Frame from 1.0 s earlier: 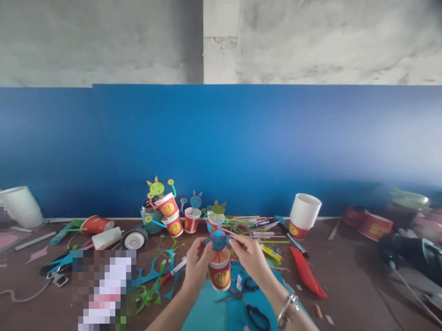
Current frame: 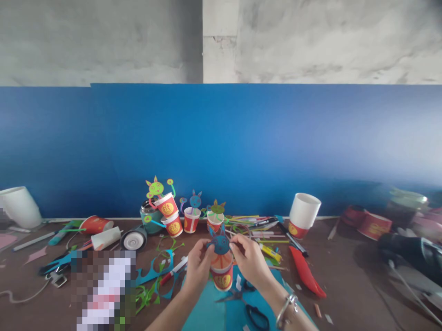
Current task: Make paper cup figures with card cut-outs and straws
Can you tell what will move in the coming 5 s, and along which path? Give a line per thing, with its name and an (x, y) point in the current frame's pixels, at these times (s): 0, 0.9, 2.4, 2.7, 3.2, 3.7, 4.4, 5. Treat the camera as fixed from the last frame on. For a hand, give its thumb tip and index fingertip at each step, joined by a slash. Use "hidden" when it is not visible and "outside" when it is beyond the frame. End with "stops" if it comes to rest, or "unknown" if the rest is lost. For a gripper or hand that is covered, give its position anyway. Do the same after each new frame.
red paper cup figure with blue card head and orange straw arms: (222, 267) (215, 253) (207, 244) (208, 245) (207, 249) (206, 251) (206, 252) (206, 249)
left hand: (215, 245)/(214, 246) (205, 236)/(205, 233) (211, 242)/(204, 228) (213, 244)/(206, 231) (194, 231)/(191, 229) (193, 233)/(190, 236) (197, 235)/(191, 231) (195, 232)/(187, 227)
right hand: (232, 243)/(230, 250) (216, 270)/(212, 250) (208, 266)/(210, 275) (208, 266)/(212, 276) (213, 270)/(213, 279) (215, 273)/(214, 282) (216, 274)/(214, 283) (211, 266)/(215, 280)

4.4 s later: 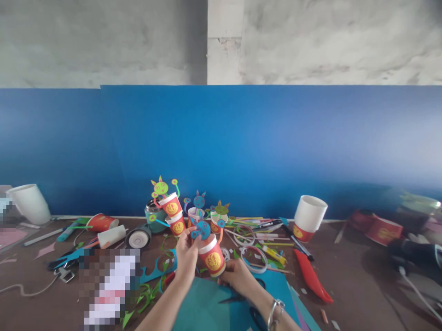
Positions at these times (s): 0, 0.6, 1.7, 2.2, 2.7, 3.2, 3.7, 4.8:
red paper cup figure with blue card head and orange straw arms: (210, 253) (210, 249) (224, 258) (224, 258) (224, 258) (209, 246) stops
left hand: (201, 235)/(195, 231) (199, 232)/(191, 227) (231, 273)/(225, 240) (230, 276)/(224, 240) unknown
right hand: (219, 275)/(218, 284) (215, 267)/(219, 281) (232, 248)/(231, 249) (234, 248)/(232, 251) (232, 248)/(227, 245) (222, 271)/(227, 284) (209, 264)/(209, 276) (210, 267)/(211, 280)

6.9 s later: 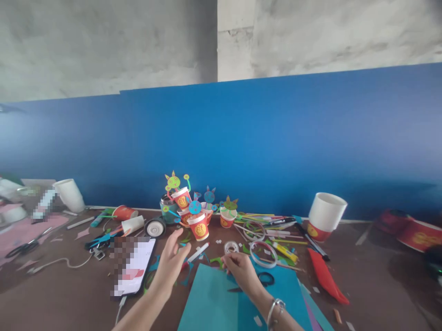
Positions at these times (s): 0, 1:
left hand: (185, 243)/(182, 232) (142, 278)/(136, 261)

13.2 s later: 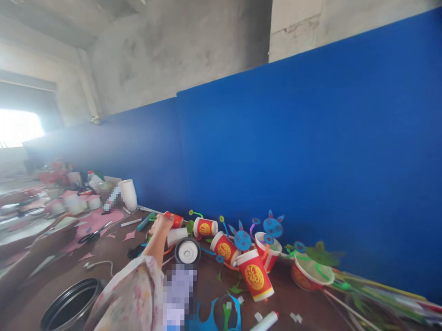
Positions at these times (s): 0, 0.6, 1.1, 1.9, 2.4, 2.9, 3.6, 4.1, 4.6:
red paper cup: (173, 221) (159, 176) hidden hidden hidden hidden hidden hidden hidden
white paper cup with pink straws: (177, 236) (164, 198) hidden hidden hidden hidden hidden hidden hidden
green card head with blue and green straws: (153, 217) (142, 161) hidden hidden outside outside (312, 271) hidden hidden
left hand: (173, 214)/(165, 218) (158, 179)/(157, 178) unknown

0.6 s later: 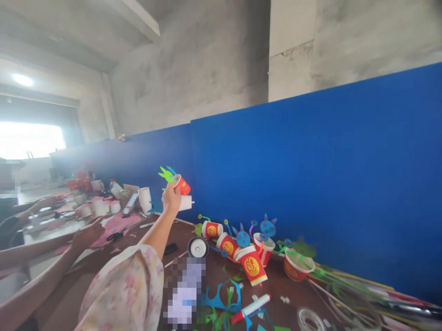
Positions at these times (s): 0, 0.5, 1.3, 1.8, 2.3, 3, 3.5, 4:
green card head with blue and green straws: (167, 175) (244, 298) outside outside (285, 296) (274, 241) outside hidden
left hand: (178, 188)/(177, 187) outside outside outside (297, 294)/(288, 308) (283, 254)/(285, 280) outside unknown

